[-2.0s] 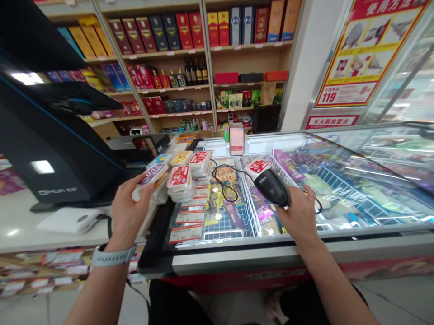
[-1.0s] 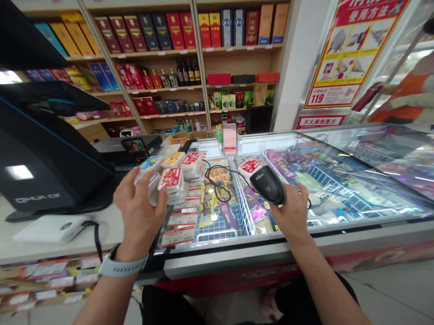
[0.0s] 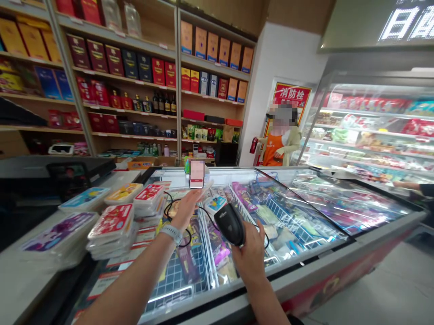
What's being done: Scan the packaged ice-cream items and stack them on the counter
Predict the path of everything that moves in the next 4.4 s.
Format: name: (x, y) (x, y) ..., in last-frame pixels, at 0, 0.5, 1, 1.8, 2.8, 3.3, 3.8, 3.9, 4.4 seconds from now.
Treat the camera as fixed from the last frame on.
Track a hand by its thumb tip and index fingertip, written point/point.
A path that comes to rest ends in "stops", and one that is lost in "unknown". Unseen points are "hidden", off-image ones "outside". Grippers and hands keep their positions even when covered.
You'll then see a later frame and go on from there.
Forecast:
red ice-cream pack: (208, 196) (200, 189) (201, 188) (192, 179) (145, 187) (122, 192) stops
blue ice-cream pack: (217, 202) (217, 202) (217, 202) (217, 202) (217, 202) (218, 202) (218, 202) (213, 200) (195, 198)

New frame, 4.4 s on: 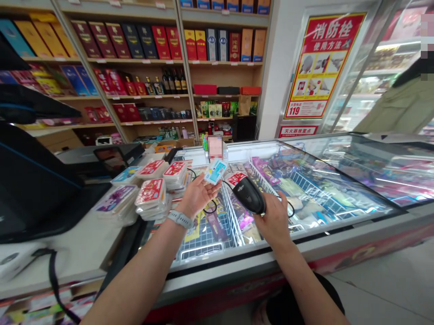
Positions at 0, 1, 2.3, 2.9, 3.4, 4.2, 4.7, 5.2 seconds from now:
blue ice-cream pack: (216, 172) (194, 154) (174, 165) stops
red ice-cream pack: (237, 179) (237, 179) (239, 178) (224, 172) (222, 173) (221, 172) (164, 164) (151, 186)
left hand: (205, 173)/(217, 174) (189, 161)/(188, 156) (239, 186)/(238, 179) (215, 171)/(223, 174) (209, 173)/(223, 175) (209, 172)/(222, 174) (167, 174)/(161, 161) (160, 197)/(149, 184)

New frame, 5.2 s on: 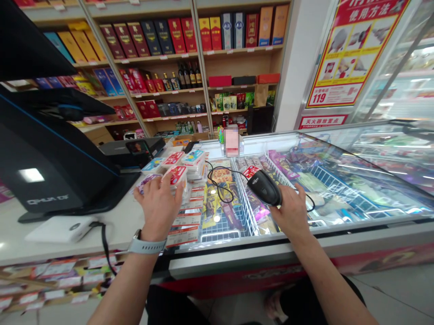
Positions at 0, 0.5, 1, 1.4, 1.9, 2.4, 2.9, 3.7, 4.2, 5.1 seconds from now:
black barcode scanner: (264, 188) (270, 185) (270, 185) (270, 186) (266, 188) (262, 190) (264, 189) (263, 189) (267, 170) (214, 199)
red ice-cream pack: (250, 172) (250, 172) (254, 171) (251, 162) (232, 165) (238, 167) (236, 161) (172, 156) stops
left hand: (183, 184)/(173, 173) (236, 189)/(232, 175) (258, 177)/(252, 171) (252, 165)/(250, 163) (221, 164)/(236, 167) (227, 166)/(241, 168) (225, 161)/(237, 161) (178, 159)/(166, 152) (248, 193)/(242, 177) (204, 216)/(209, 193)
right hand: (273, 200)/(273, 191) (275, 197)/(279, 190) (276, 197)/(279, 189) (276, 197)/(279, 189) (274, 200)/(275, 190) (271, 202)/(270, 192) (272, 203)/(272, 191) (272, 202)/(271, 192) (265, 184)/(270, 177) (248, 187)/(245, 181)

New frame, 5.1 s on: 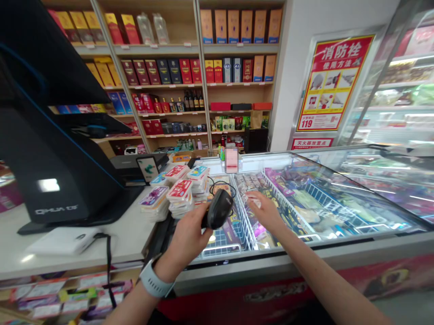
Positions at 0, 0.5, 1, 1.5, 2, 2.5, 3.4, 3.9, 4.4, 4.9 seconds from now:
black barcode scanner: (218, 209) (204, 202) (204, 204) (231, 205) (236, 201) (237, 203) (234, 200) stops
blue ice-cream pack: (197, 172) (197, 172) (197, 174) (237, 173) (253, 181) (249, 180) (241, 175) (241, 177) (240, 178) (268, 173)
left hand: (209, 226)/(214, 204) (205, 220)/(206, 212) (205, 220)/(206, 219) (224, 218)/(226, 207) (229, 214)/(231, 197) (230, 215)/(231, 196) (228, 212)/(230, 193) stops
right hand: (248, 200)/(245, 195) (215, 178)/(210, 169) (207, 176)/(197, 171) (240, 178)/(240, 176) (260, 184)/(259, 181) (257, 185)/(255, 181) (249, 179)/(249, 177) (249, 180)/(249, 179) (249, 180)/(249, 179) (273, 175)/(273, 172)

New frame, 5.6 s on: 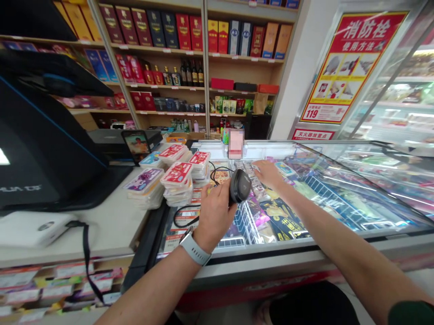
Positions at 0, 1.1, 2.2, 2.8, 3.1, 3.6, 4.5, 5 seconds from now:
red ice-cream pack: (258, 167) (254, 162) (256, 170) (255, 170) (255, 170) (254, 171) (286, 165) (287, 166)
right hand: (255, 170)/(252, 164) (256, 169)/(256, 166) (258, 175)/(257, 172) (257, 176)/(255, 172) (257, 175)/(256, 171) (257, 176)/(256, 171) (282, 171)/(285, 166) (216, 170)/(205, 159)

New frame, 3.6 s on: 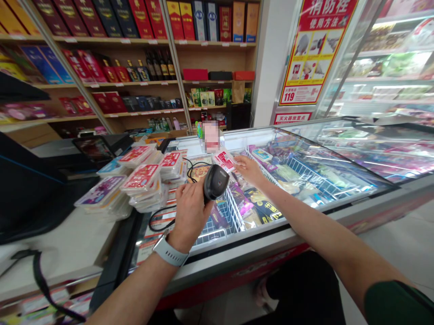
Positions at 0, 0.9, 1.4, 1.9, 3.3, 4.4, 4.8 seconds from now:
red ice-cream pack: (224, 162) (260, 151) (260, 152) (260, 152) (260, 152) hidden hidden
red ice-cream pack: (170, 160) (170, 160) (170, 160) hidden (227, 160) (262, 150) (261, 152)
right hand: (232, 166)/(231, 162) (259, 157)/(261, 152) (188, 167)/(175, 157) (207, 163)/(205, 161) (232, 167)/(236, 168) (268, 151)/(267, 148) (271, 152)/(268, 150)

